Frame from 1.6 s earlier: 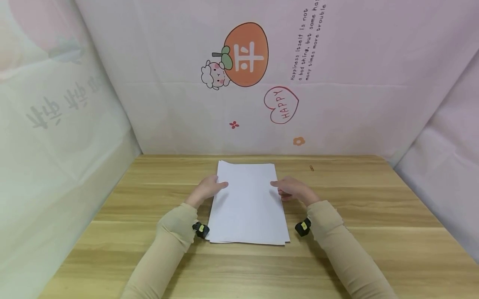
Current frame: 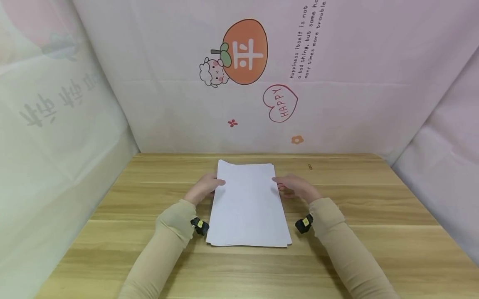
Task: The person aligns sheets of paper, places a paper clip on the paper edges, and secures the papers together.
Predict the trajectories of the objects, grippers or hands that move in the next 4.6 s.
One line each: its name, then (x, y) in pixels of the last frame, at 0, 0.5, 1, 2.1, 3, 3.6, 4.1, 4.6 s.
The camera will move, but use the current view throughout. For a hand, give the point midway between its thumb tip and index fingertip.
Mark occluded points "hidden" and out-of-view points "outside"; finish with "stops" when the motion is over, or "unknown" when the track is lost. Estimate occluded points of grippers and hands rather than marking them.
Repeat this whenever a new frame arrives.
stack of white paper sheets: (248, 203) (248, 203) (251, 203) (251, 200) (252, 191) (252, 182) (253, 178) (254, 173)
left hand: (228, 184) (229, 182) (230, 183) (229, 185) (227, 177) (227, 172) (229, 168) (229, 164)
right hand: (280, 183) (280, 180) (279, 180) (280, 184) (283, 177) (285, 169) (287, 166) (289, 162)

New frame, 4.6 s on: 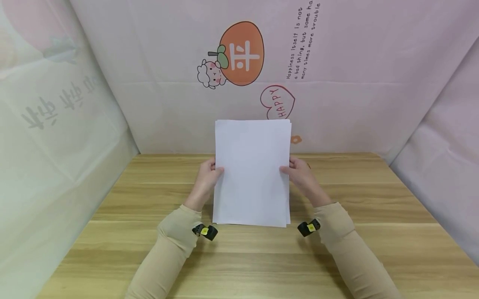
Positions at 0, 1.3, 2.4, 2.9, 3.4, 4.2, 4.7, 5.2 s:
stack of white paper sheets: (252, 173) (253, 162) (253, 157) stops
left hand: (227, 164) (227, 156) (228, 154) (228, 155) (227, 155) (226, 155) (226, 156) (228, 160)
right hand: (287, 161) (288, 153) (287, 150) (286, 151) (285, 151) (285, 152) (282, 154) (279, 159)

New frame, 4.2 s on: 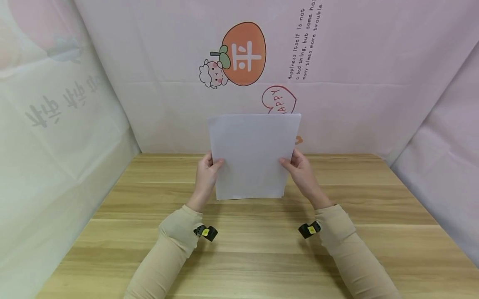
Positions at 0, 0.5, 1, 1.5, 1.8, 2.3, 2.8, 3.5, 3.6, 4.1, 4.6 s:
left hand: (228, 154) (228, 156) (230, 160) (230, 162) (231, 162) (231, 162) (233, 161) (232, 159) (231, 160) (230, 166) (229, 175)
right hand: (286, 152) (284, 155) (280, 159) (279, 160) (278, 161) (277, 162) (277, 163) (277, 162) (277, 162) (278, 167) (277, 178)

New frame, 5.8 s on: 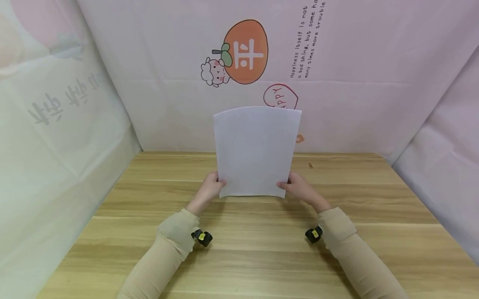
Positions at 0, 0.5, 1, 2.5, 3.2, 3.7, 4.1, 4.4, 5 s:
left hand: (231, 177) (231, 176) (230, 170) (234, 163) (231, 155) (231, 152) (231, 151) (230, 147) (228, 144)
right hand: (280, 178) (281, 178) (282, 169) (285, 160) (289, 151) (291, 150) (292, 149) (293, 146) (294, 142)

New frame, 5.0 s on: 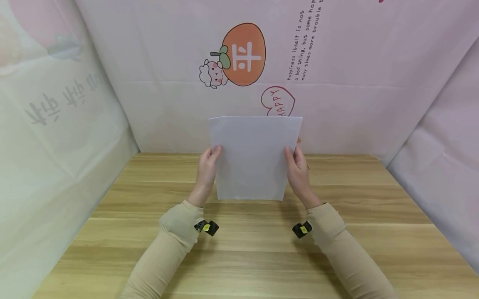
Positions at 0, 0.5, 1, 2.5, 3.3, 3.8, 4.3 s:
left hand: (226, 145) (224, 145) (224, 143) (222, 137) (222, 133) (224, 133) (228, 133)
right hand: (291, 143) (291, 143) (292, 139) (294, 133) (295, 126) stops

